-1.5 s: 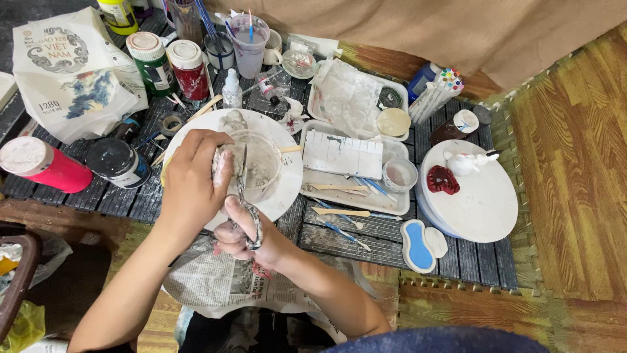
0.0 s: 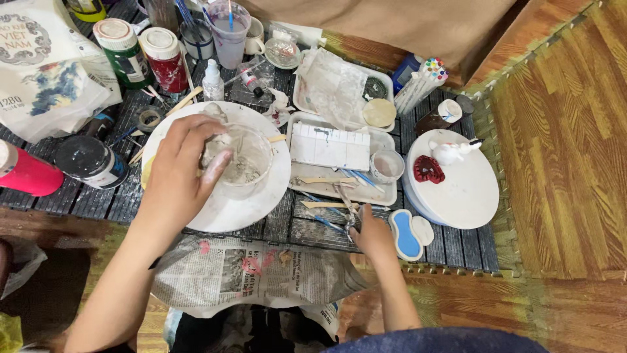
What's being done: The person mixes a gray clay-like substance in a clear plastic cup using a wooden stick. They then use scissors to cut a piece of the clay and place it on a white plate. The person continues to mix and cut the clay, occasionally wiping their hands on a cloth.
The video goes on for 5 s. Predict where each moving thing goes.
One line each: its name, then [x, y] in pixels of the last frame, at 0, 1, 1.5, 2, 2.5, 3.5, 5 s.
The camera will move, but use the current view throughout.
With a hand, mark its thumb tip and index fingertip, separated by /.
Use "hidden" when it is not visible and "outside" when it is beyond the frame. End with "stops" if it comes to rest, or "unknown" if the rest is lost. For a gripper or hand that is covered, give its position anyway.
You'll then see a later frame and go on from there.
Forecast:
gray clay lump: [216, 153] [269, 131] [224, 155] [204, 201] [215, 256] [222, 164] [120, 164]
left hand: [227, 157]/[218, 131] [234, 167]/[221, 135] [233, 177]/[215, 143] [243, 189]/[191, 159] [270, 214]/[245, 183] [251, 139]/[247, 141] [187, 162]/[156, 137]
right hand: [352, 230]/[364, 210] [333, 175]/[335, 172] [328, 169]/[329, 169] [262, 157]/[262, 146] [274, 197]/[271, 173] [268, 117]/[260, 119] [245, 194]/[263, 156]

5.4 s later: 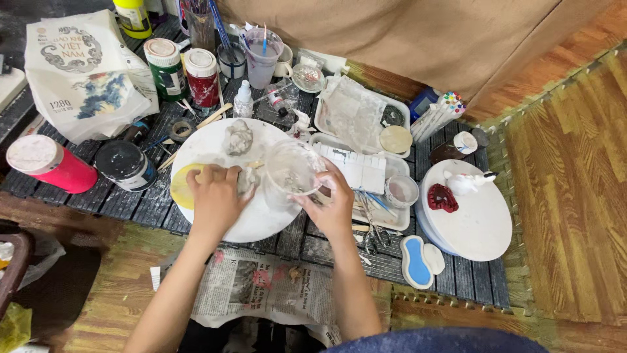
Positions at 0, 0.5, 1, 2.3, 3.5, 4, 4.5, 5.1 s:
clay-covered metal scissors: [373, 230] [373, 230] [368, 223] [294, 235] [290, 216] [292, 216] [292, 217] [297, 210]
gray clay lump: [244, 180] [242, 163] stops
gray clay lump: [238, 138] [246, 134] [229, 141] [256, 197] [269, 184] [274, 177] [276, 185] [266, 185]
left hand: [253, 187]/[236, 168] [254, 149]/[242, 114] [220, 131]/[232, 119] [244, 180]/[255, 168] [276, 185]/[265, 160] [277, 172]/[271, 155] [279, 177]/[272, 165] [260, 171]/[266, 162]
right hand: [292, 195]/[315, 181] [297, 200]/[320, 172] [363, 233]/[375, 225] [296, 256]/[266, 242] [277, 250]/[278, 244] [277, 253]/[283, 247] [269, 230]/[273, 239] [303, 208]/[279, 233]

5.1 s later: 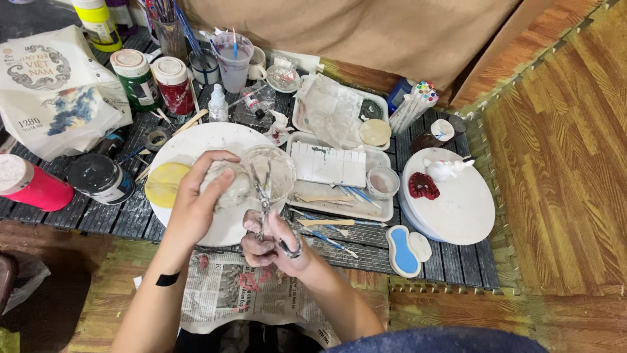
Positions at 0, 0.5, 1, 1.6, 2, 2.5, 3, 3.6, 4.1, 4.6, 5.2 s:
clay-covered metal scissors: [266, 208] [267, 216] [259, 214] [260, 212] [262, 212] [281, 215] [277, 216] [342, 212] [333, 212] [343, 218] [343, 218]
gray clay lump: [227, 184] [236, 172] [240, 176] [242, 168] [245, 172] [255, 172] [229, 160] [245, 171] [265, 175] [260, 175] [248, 178]
wide clear plastic cup: [266, 176] [266, 176] [266, 176] [266, 176] [266, 176] [266, 176] [266, 176] [266, 176] [266, 176] [267, 174] [254, 183]
left hand: [230, 173]/[236, 164] [246, 177]/[234, 152] [253, 177]/[238, 152] [256, 171]/[237, 145] [261, 178]/[243, 146] [269, 178]/[253, 148] [235, 163]/[225, 134] [271, 177]/[239, 150] [284, 189]/[276, 157] [279, 190]/[257, 152] [247, 176]/[253, 153]
right hand: [277, 206]/[256, 233] [263, 239]/[247, 231] [245, 234]/[234, 220] [244, 225]/[245, 238] [247, 225]/[252, 240] [273, 221]/[273, 236] [266, 252]/[265, 243] [336, 232]/[349, 207] [345, 226]/[343, 207] [284, 185]/[293, 157] [254, 192]/[272, 169]

